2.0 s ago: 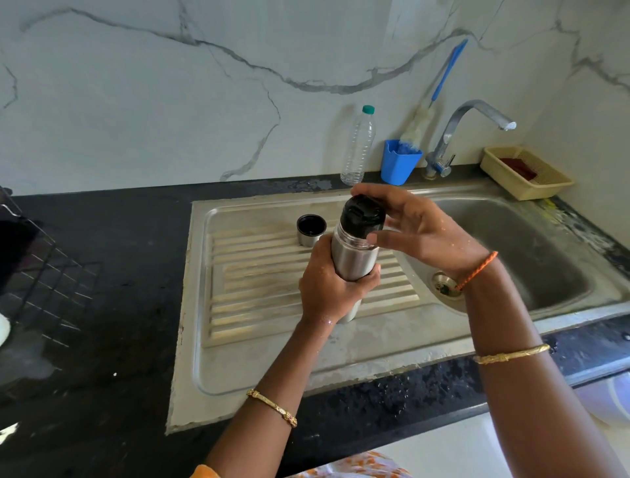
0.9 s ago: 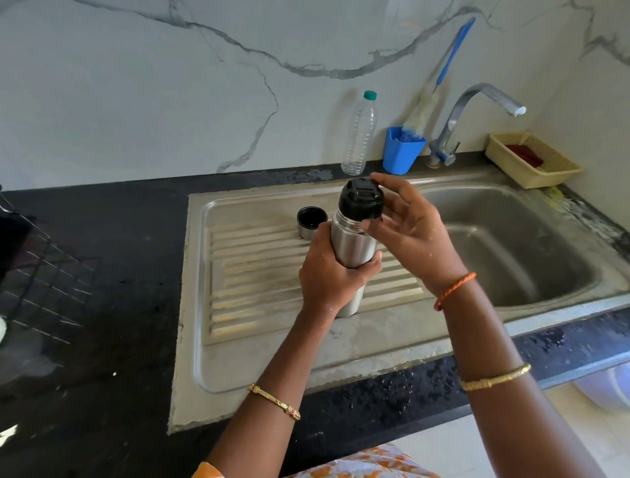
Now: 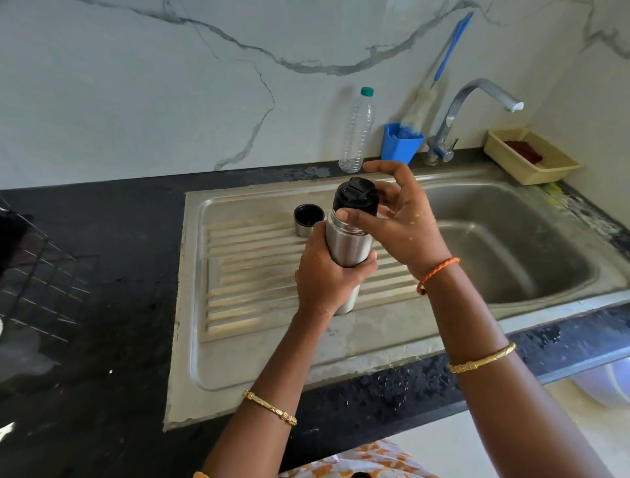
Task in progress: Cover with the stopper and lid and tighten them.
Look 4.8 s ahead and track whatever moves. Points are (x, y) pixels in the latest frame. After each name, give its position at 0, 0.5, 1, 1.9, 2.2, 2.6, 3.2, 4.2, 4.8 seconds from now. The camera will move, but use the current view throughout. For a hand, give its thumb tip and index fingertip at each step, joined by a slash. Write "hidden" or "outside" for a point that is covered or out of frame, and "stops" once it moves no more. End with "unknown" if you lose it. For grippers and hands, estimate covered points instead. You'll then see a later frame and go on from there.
stainless steel flask body: (346, 259) (348, 257) (345, 256) (349, 268) (347, 262) (307, 258) (299, 255) (396, 257) (408, 262)
black flask stopper: (356, 196) (356, 195) (355, 196) (378, 181) (370, 169) (319, 196) (297, 195) hidden hidden
steel cup-shaped flask lid: (308, 219) (308, 219) (308, 219) (308, 219) (308, 219) (324, 217) (340, 216) (418, 187) (431, 201)
left hand: (376, 254)/(342, 231) (375, 255)/(343, 231) (372, 257)/(345, 228) (376, 266)/(368, 230) (382, 256)/(363, 222) (338, 256)/(314, 223) (329, 248)/(302, 221) (427, 247)/(397, 225) (435, 250)/(409, 223)
right hand: (339, 218)/(362, 172) (333, 217)/(329, 186) (330, 211)/(331, 178) (346, 194)/(338, 155) (336, 173)/(335, 149) (324, 222)/(323, 205) (341, 198)/(335, 221) (430, 213)/(400, 159) (445, 229)/(412, 172)

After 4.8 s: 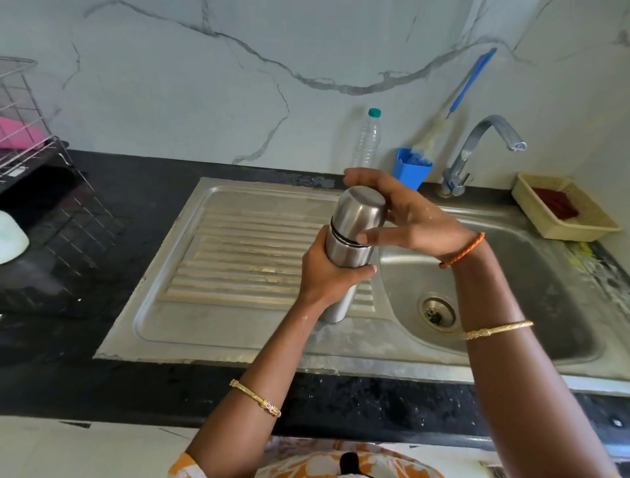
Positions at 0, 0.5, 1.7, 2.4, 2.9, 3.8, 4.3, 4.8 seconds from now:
stainless steel flask body: (343, 273) (345, 269) (352, 253) (355, 259) (351, 254) (356, 259) (362, 266) (354, 261)
steel cup-shaped flask lid: (357, 214) (369, 199) (382, 171) (383, 174) (385, 175) (400, 173) (391, 184) (387, 191)
left hand: (372, 268)/(351, 235) (377, 266)/(362, 228) (383, 251)/(380, 227) (384, 249)/(387, 235) (393, 243)/(379, 214) (392, 249)/(392, 235) (395, 256)/(391, 237) (388, 256)/(381, 228)
right hand: (355, 241)/(342, 182) (365, 216)/(352, 172) (397, 156)/(389, 126) (388, 172)/(369, 144) (394, 149)/(380, 160) (411, 151)/(382, 140) (372, 173)/(377, 161) (364, 161)/(365, 156)

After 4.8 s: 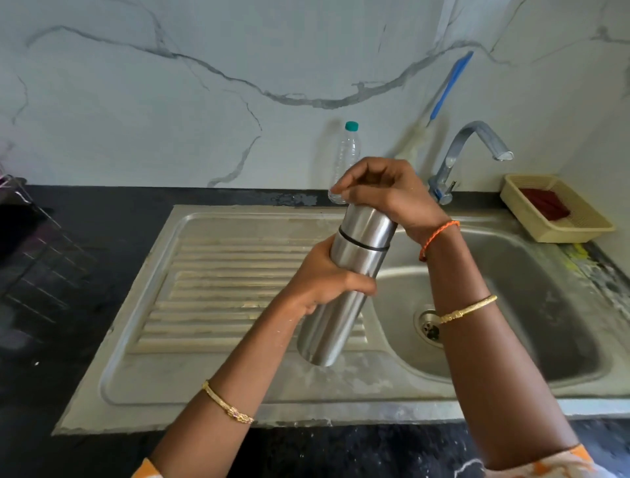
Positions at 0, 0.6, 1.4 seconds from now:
stainless steel flask body: (340, 300) (339, 297) (287, 249)
steel cup-shaped flask lid: (369, 222) (360, 215) (282, 192)
left hand: (376, 292)/(366, 260) (375, 282)/(362, 254) (309, 239)/(289, 213)
right hand: (340, 193)/(340, 186) (337, 197)/(345, 191) (283, 268)/(285, 212)

